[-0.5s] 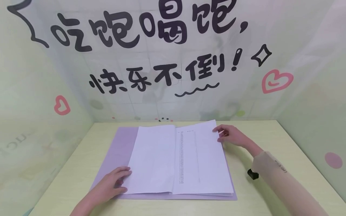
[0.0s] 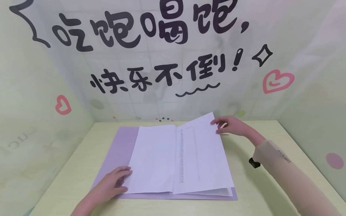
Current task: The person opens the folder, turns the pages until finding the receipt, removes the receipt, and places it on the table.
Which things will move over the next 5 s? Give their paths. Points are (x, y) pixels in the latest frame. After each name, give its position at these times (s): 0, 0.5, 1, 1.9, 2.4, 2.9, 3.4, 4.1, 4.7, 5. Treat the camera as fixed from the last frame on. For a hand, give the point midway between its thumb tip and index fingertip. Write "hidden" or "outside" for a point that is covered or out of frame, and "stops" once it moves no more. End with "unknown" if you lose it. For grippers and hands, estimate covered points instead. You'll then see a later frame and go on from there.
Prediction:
white sheet with printed table: (201, 154) (196, 151) (187, 150) (167, 151) (153, 154) (150, 158) (151, 160) stops
left hand: (126, 181) (126, 180) (125, 180) (125, 181) (125, 180) (124, 179) (123, 174) (127, 182) stops
right hand: (208, 128) (203, 118) (186, 113) (156, 112) (142, 123) (137, 134) (138, 140) (139, 142) (141, 144) (141, 144)

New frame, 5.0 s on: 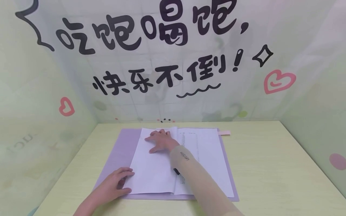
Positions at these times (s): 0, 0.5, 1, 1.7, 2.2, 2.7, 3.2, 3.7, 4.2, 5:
right hand: (143, 145) (143, 145) (145, 143) (169, 126) (184, 121) (198, 121) (208, 126) (211, 133) (212, 139) (212, 140)

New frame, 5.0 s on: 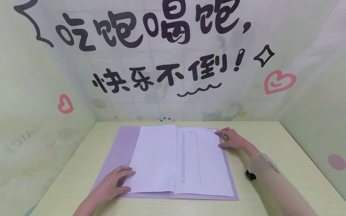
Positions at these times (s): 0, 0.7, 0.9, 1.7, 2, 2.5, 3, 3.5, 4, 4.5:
white sheet with printed table: (202, 159) (202, 159) (202, 158) (202, 157) (202, 157) (202, 154) (196, 151) (185, 150) (173, 151) (160, 153)
right hand: (212, 139) (212, 138) (212, 137) (212, 137) (212, 136) (210, 129) (203, 117) (183, 111) (165, 112) (149, 119)

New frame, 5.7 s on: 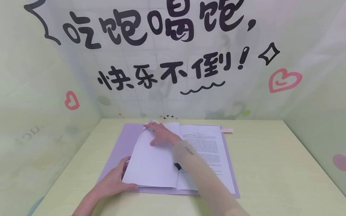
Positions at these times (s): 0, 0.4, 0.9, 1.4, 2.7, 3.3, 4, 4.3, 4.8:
left hand: (130, 170) (130, 170) (131, 175) stops
right hand: (142, 135) (143, 138) (143, 141) (143, 144) (143, 145) (152, 130) (187, 118) (198, 117) (209, 123)

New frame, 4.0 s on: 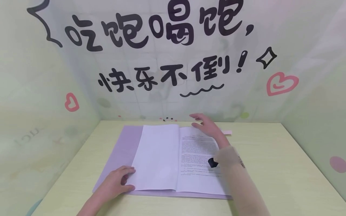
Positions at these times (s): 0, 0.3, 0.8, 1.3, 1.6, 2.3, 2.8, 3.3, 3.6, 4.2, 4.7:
white sheet with printed paragraphs: (204, 160) (204, 160) (204, 160) (204, 160) (202, 156) (202, 156) (202, 156) (202, 157) (202, 155) (201, 152) (198, 148)
right hand: (186, 120) (197, 119) (208, 125) (210, 133) (211, 136) (213, 139) (212, 139) (212, 139) (212, 137) (213, 134) (210, 126)

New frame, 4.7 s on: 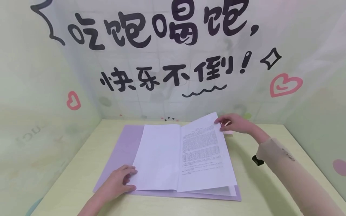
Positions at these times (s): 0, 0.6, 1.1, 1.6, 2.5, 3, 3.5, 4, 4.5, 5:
white sheet with printed paragraphs: (205, 153) (194, 150) (180, 149) (168, 151) (155, 155) (155, 156) (158, 157) stops
left hand: (132, 180) (132, 180) (132, 180) (132, 180) (130, 179) (127, 170) (133, 176) stops
right hand: (213, 127) (195, 114) (175, 110) (159, 112) (145, 133) (145, 140) (145, 143) (145, 146) stops

